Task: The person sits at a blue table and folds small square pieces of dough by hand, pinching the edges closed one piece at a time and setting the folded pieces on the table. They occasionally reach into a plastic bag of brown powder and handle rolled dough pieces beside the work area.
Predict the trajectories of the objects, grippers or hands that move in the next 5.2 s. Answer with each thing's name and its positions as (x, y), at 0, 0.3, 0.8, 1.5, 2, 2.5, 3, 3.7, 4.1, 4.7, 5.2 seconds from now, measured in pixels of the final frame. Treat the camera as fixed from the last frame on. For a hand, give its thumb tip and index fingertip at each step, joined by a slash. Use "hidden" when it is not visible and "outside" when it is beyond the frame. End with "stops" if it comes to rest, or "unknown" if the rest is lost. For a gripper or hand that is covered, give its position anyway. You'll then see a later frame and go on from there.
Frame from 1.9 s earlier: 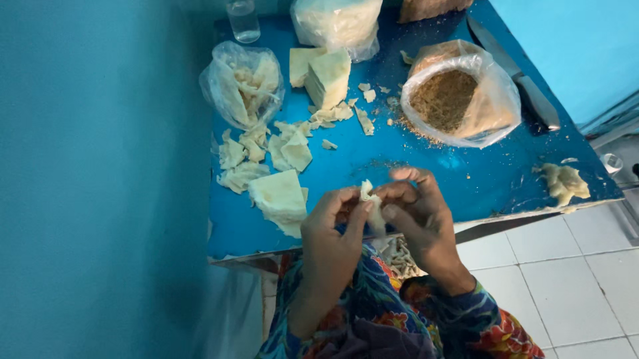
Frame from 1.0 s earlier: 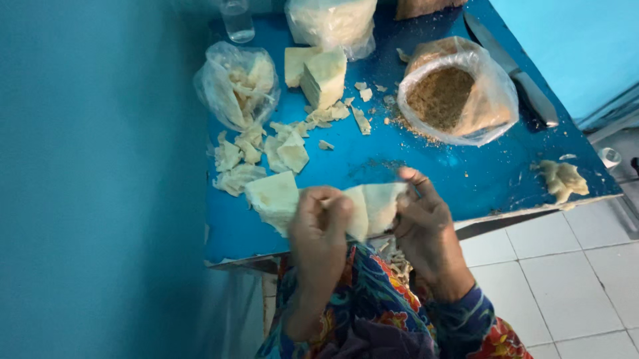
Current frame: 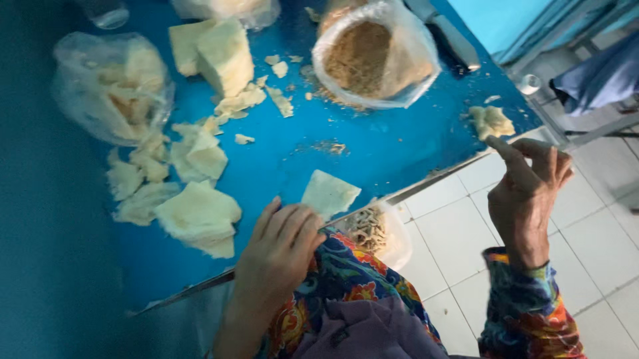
left hand: (323, 240)/(316, 216) (319, 242)/(312, 214) (317, 237)/(318, 216) (319, 228)/(322, 207) (320, 224)/(321, 206) (319, 219)/(302, 204) (317, 217)/(306, 212) (314, 214)/(302, 211) (314, 211)/(307, 212) (321, 223)/(326, 204) (331, 217)/(329, 210)
right hand: (511, 169)/(485, 146) (514, 170)/(487, 146) (440, 170)/(409, 166) (354, 186)/(316, 174) (382, 171)/(347, 178) (367, 57)/(353, 27) (359, 84)/(351, 50) (322, 203)/(314, 185) (356, 194)/(337, 165) (362, 191)/(330, 158) (355, 215)/(324, 173)

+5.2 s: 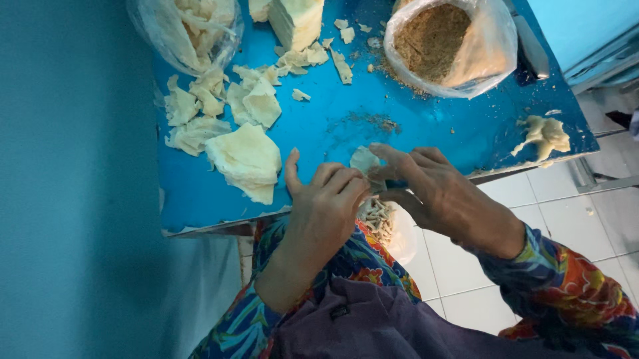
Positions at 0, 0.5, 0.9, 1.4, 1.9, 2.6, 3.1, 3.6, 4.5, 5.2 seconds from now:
small square dough wrapper: (367, 168) (366, 166) (363, 160) (363, 161) (364, 166) (365, 149) (402, 145) (438, 141) stops
small square dough wrapper: (244, 156) (244, 156) (244, 156) (244, 156) (244, 156) (244, 156) (249, 152) (241, 153) (356, 174) (356, 174)
left hand: (363, 194)/(364, 187) (356, 173)/(360, 168) (351, 178)/(353, 176) (348, 167)/(348, 160) (348, 179)/(346, 185) (277, 174)/(266, 152) (231, 135)/(226, 139) (245, 158)/(229, 150) (338, 198)/(339, 183) (339, 204)/(345, 184)
right hand: (391, 197)/(373, 147) (366, 168)/(350, 123) (380, 183)/(369, 149) (379, 167)/(363, 130) (381, 176)/(371, 142) (372, 155)/(372, 111) (410, 144)/(414, 100) (258, 135)/(252, 106) (525, 156)/(508, 136) (514, 162)/(483, 155)

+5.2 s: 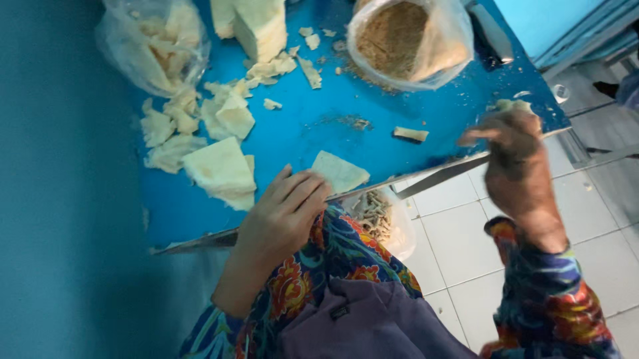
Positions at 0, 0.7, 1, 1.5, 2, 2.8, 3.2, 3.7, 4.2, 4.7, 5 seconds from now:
left hand: (324, 206)/(328, 186) (324, 202)/(329, 184) (323, 204)/(329, 183) (324, 205)/(328, 187) (325, 206)/(326, 191) (314, 188)/(298, 184) (313, 183)/(303, 183) (320, 185)/(318, 179) (328, 195)/(329, 179) (332, 193)/(334, 175) (329, 192)/(334, 176)
right hand: (491, 146)/(459, 143) (364, 157)/(339, 141) (375, 172)/(332, 172) (399, 146)/(385, 136) (374, 57)/(370, 45) (327, 179)/(318, 157) (355, 175)/(332, 152) (366, 162)/(350, 135) (376, 168)/(345, 131) (362, 172)/(339, 136) (357, 186)/(333, 142)

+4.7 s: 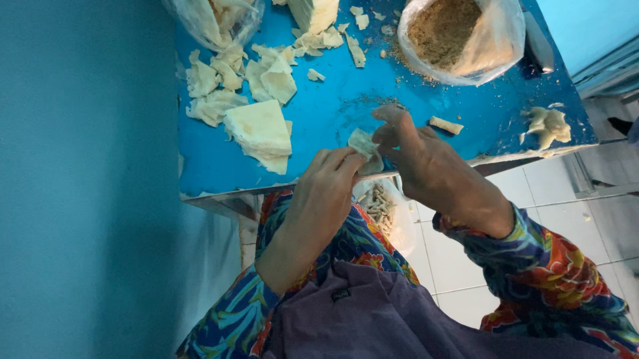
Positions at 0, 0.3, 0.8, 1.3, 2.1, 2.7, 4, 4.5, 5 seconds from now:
small square dough wrapper: (365, 151) (364, 149) (363, 150) (362, 140) (361, 150) (356, 140) (431, 131) stops
small square dough wrapper: hidden hidden hidden hidden hidden hidden (300, 110) (341, 134) (341, 135)
small square dough wrapper: hidden hidden hidden hidden hidden hidden (296, 108) (338, 130) (338, 132)
left hand: (357, 175)/(361, 158) (353, 174)/(361, 159) (352, 156)/(353, 149) (350, 163)/(351, 153) (351, 158)/(344, 156) (362, 152)/(336, 113) (249, 113)/(247, 103) (348, 144)/(350, 127) (344, 145)/(346, 136)
right hand: (391, 158)/(378, 118) (384, 171)/(371, 123) (367, 152)/(345, 107) (371, 155)/(361, 121) (371, 153)/(367, 118) (382, 162)/(362, 118) (310, 105)/(325, 56) (354, 144)/(376, 87) (344, 161)/(378, 104)

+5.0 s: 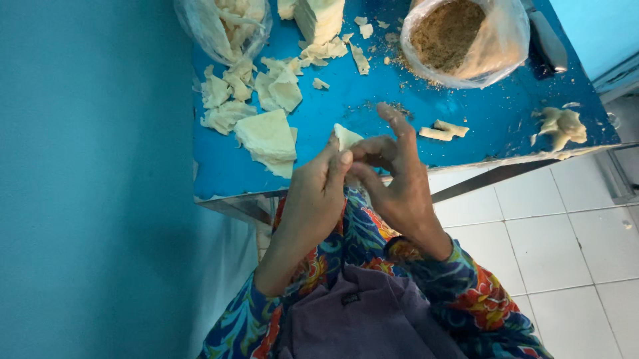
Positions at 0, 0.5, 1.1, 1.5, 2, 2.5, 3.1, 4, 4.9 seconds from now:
small square dough wrapper: (347, 141) (357, 161) (354, 153) (396, 157) (359, 148) (361, 158) stops
small square dough wrapper: (343, 138) (344, 152) (347, 149) (277, 129) (271, 145) stops
left hand: (349, 150)/(353, 142) (347, 160)/(350, 142) (350, 162)/(345, 139) (281, 130)/(277, 123) (351, 173)/(351, 157) (352, 191)/(354, 176) (343, 191)/(360, 170) (345, 190)/(359, 172) (348, 175)/(332, 166)
right hand: (351, 166)/(382, 109) (371, 160)/(385, 116) (366, 170)/(374, 127) (408, 154)/(402, 122) (400, 159)/(386, 137) (572, 178)/(539, 148) (412, 150)/(375, 139) (446, 143)/(412, 150) (425, 63)/(425, 33)

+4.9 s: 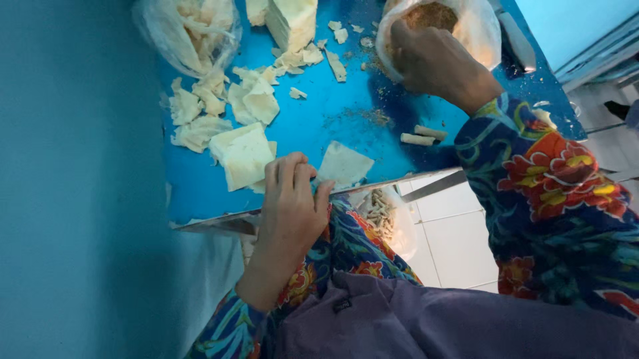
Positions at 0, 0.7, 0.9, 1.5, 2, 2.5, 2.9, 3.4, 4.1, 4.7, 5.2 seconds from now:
small square dough wrapper: (344, 166) (344, 166) (344, 166) (348, 162) (340, 157) (336, 155) (338, 151) (336, 151) (338, 159) (337, 151) hidden
small square dough wrapper: (247, 159) (247, 159) (247, 159) (247, 159) (247, 159) (247, 159) (247, 159) (247, 159) (247, 159) (251, 153) (317, 152)
left hand: (331, 183)/(313, 175) (325, 177)/(317, 175) (325, 176)/(316, 174) (330, 187)/(335, 171) (332, 186)/(340, 167) (334, 179)/(336, 161) (332, 177)/(333, 166) (327, 178)/(331, 163) (332, 186)/(324, 159) (246, 159)/(237, 147) (302, 149)/(291, 133)
right hand: (400, 64)/(398, 34) (342, 174)/(337, 156) (366, 172)/(343, 158) (378, 158)/(361, 128) (360, 186)/(340, 139) (343, 159)/(316, 116) (353, 165)/(331, 132) (355, 168)/(338, 131) (371, 178)/(351, 152) (352, 150)/(351, 107) (398, 149)/(420, 90)

